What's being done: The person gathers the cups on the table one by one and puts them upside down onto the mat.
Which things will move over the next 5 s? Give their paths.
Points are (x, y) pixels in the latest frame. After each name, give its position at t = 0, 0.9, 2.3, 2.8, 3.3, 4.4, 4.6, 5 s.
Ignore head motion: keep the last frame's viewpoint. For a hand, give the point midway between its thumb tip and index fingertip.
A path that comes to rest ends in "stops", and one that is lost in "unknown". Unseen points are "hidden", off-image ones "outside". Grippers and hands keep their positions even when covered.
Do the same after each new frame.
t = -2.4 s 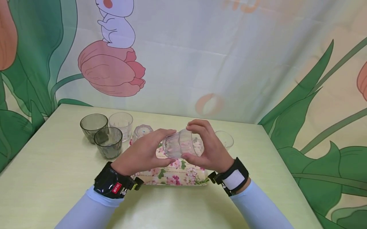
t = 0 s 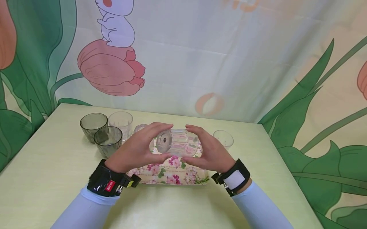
clear faceted glass cup: (178, 142) (174, 143) (167, 141) (167, 141) (166, 141) (168, 142) (169, 141) (170, 138)
right hand: (181, 141) (177, 141) (188, 132) stops

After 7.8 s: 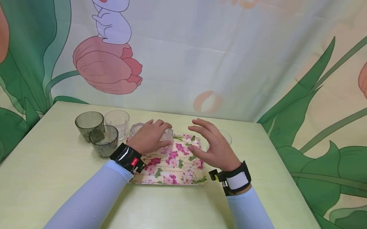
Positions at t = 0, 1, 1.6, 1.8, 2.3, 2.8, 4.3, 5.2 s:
right hand: (185, 135) (185, 134) (186, 133) (187, 133) (185, 134) (185, 134) (193, 130) (201, 129)

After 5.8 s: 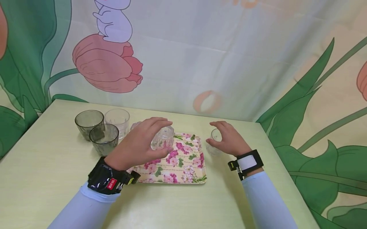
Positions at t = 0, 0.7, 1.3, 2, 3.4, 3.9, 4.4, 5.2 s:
clear faceted glass cup: (218, 142) (217, 141) (215, 142) (215, 142) (206, 136) (199, 136) (193, 136) (181, 141)
right hand: (202, 130) (201, 132) (202, 133) (203, 133) (198, 128) (194, 128) (191, 127) (183, 133)

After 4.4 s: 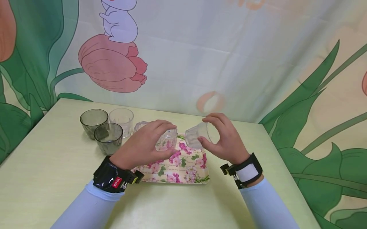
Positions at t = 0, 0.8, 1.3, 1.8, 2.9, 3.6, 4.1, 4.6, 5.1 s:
clear faceted glass cup: (198, 136) (188, 141) (186, 141) (185, 140) (185, 138) (185, 138) (184, 138) stops
right hand: (195, 128) (187, 133) (187, 133) (186, 134) (185, 136) stops

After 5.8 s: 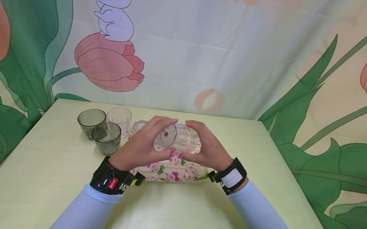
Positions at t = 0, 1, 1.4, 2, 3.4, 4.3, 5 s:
clear faceted glass cup: (178, 138) (172, 138) (172, 140) (171, 142) (180, 137) (187, 135) (189, 138)
left hand: (173, 133) (172, 132) (172, 135) (172, 137) (179, 132) (187, 131) (189, 135)
right hand: (179, 137) (194, 128) (195, 130) (193, 130) (195, 129) stops

